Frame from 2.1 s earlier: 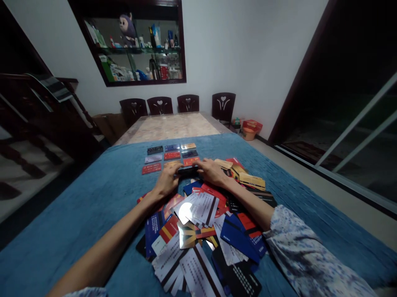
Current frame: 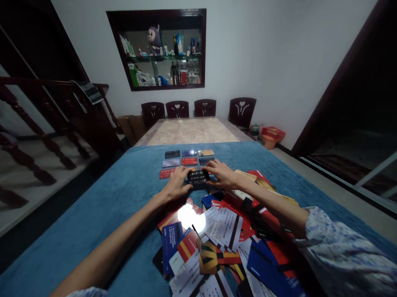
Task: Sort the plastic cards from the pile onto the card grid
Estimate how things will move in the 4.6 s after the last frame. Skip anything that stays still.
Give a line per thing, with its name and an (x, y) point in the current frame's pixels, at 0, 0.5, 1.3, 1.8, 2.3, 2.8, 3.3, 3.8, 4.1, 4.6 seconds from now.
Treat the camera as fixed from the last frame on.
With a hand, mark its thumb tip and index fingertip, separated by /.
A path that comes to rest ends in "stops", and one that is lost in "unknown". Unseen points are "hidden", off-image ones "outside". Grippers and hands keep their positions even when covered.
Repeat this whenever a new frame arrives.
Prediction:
black card with white text: (198, 177) (187, 169) (173, 157) (171, 153) stops
left hand: (190, 186)/(194, 172) (181, 179)/(185, 168) (170, 166)/(173, 159) (168, 160)/(170, 156) (168, 158)/(170, 156) (167, 159)/(171, 157) (167, 160)/(171, 154) (168, 161)/(170, 151) (170, 159)/(168, 149) (178, 158)/(179, 156)
right hand: (207, 183)/(201, 170) (197, 176)/(193, 168) (184, 165)/(182, 159) (181, 159)/(179, 155) (181, 158)/(178, 153) (181, 158)/(179, 155) (181, 159)/(179, 155) (181, 160)/(178, 151) (185, 157)/(182, 148) (197, 153)/(198, 155)

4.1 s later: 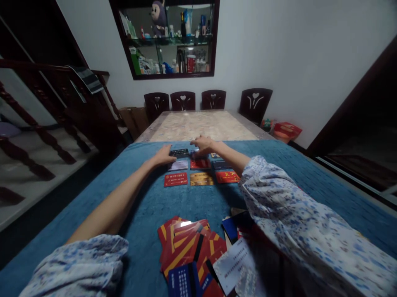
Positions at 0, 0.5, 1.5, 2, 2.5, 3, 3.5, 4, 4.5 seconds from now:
red card with gold emblem: hidden (268, 230) (268, 230) (268, 230) (260, 216) (253, 208) (247, 199) (243, 195) (245, 190)
left hand: (175, 159)/(173, 146) (186, 159)/(187, 156) (242, 197)/(245, 199) (268, 237)/(278, 246) (254, 219)/(256, 216) (246, 211)/(248, 211) (230, 197)/(237, 202) (227, 193)/(234, 195) (227, 194)/(235, 196)
right hand: (194, 157)/(190, 145) (211, 154)/(210, 156) (262, 194)/(261, 196) (271, 210)/(268, 213) (269, 222)/(262, 214) (265, 216)/(259, 213) (263, 199)/(255, 202) (254, 199)/(250, 199) (260, 191)/(258, 194)

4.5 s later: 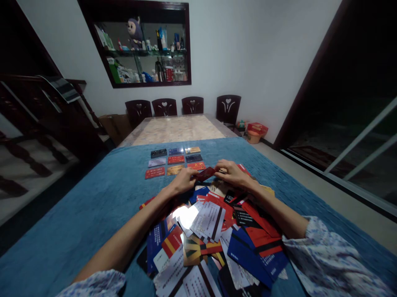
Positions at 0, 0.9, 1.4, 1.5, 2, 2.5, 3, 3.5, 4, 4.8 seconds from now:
left hand: (194, 179)/(200, 180) (198, 181)/(200, 181) (198, 178)/(203, 178) (198, 180)/(203, 179) (193, 180)/(201, 172) (192, 178)/(197, 176) (194, 182)/(198, 174) (195, 182)/(198, 174) (194, 182)/(197, 173) (201, 182)/(202, 173)
right hand: (215, 173)/(215, 175) (209, 171)/(207, 172) (210, 177)/(205, 176) (211, 177)/(205, 176) (211, 176)/(206, 171) (211, 176)/(207, 174) (210, 179)/(205, 171) (210, 179)/(205, 169) (210, 180)/(205, 167) (215, 180)/(210, 168)

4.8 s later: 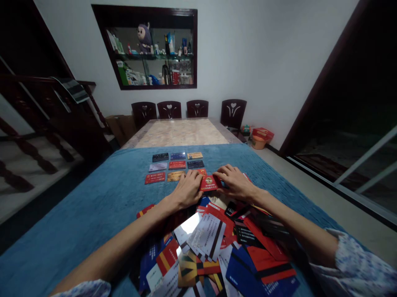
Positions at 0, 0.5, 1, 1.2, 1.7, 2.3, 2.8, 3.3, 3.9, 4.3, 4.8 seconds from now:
red card with gold emblem: (209, 181) (216, 163) (214, 151) (214, 150) (212, 153) stops
left hand: (201, 191)/(203, 180) (208, 171)/(208, 165) (208, 157)/(207, 155) (208, 156)/(207, 154) (207, 157)/(206, 156) (206, 157)/(206, 158) (206, 157)/(206, 157) (208, 157)/(211, 155) (210, 172)/(216, 168) (213, 183)/(220, 178) (207, 195)/(213, 194)
right hand: (217, 190)/(212, 176) (223, 169)/(220, 162) (221, 156)/(216, 150) (220, 155)/(217, 150) (218, 156)/(215, 153) (218, 157)/(215, 153) (218, 156)/(216, 155) (220, 157)/(217, 153) (229, 167)/(227, 169) (229, 178)/(228, 180) (222, 192)/(221, 195)

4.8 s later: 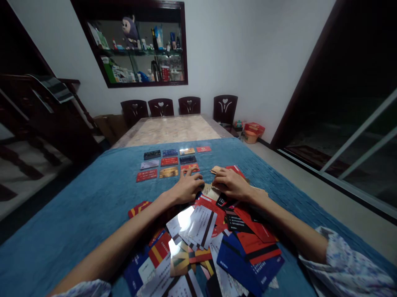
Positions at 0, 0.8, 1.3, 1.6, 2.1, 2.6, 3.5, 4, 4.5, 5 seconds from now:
red card with gold emblem: (210, 206) (206, 200) (198, 192) (197, 191) (197, 188) (196, 185) (199, 181) (199, 179) (200, 173) (199, 173)
left hand: (200, 189)/(205, 188) (207, 202)/(203, 199) (191, 183)/(190, 188) (187, 180)/(187, 187) (188, 176)/(187, 186) (187, 175)/(186, 183) (192, 173)/(193, 181) (191, 178)/(196, 179) (188, 178)/(193, 177) (192, 180)/(199, 178)
right hand: (214, 185)/(213, 188) (204, 201)/(208, 198) (203, 193)/(198, 184) (205, 201)/(198, 186) (206, 194)/(199, 181) (205, 192)/(198, 179) (208, 180)/(205, 183) (207, 177)/(204, 177) (208, 177)/(205, 175) (205, 179)/(200, 178)

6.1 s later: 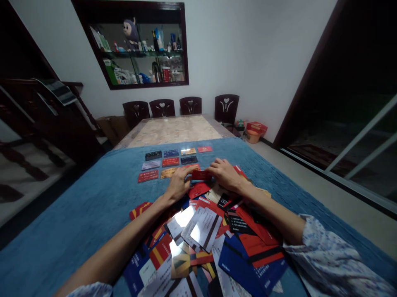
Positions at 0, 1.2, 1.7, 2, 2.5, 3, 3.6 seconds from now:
red card with gold emblem: (200, 175) (200, 175) (200, 171) (202, 168) (206, 161) (206, 151) (205, 147)
left hand: (188, 179)/(197, 169) (190, 182)/(195, 175) (191, 177)/(196, 169) (195, 177)/(199, 166) (198, 169)/(201, 160) (200, 157)/(201, 152) (199, 152)/(201, 149)
right hand: (211, 174)/(206, 173) (209, 179)/(202, 169) (211, 177)/(203, 164) (212, 173)/(206, 162) (213, 166)/(209, 156) (213, 155)/(211, 150) (211, 151)/(210, 147)

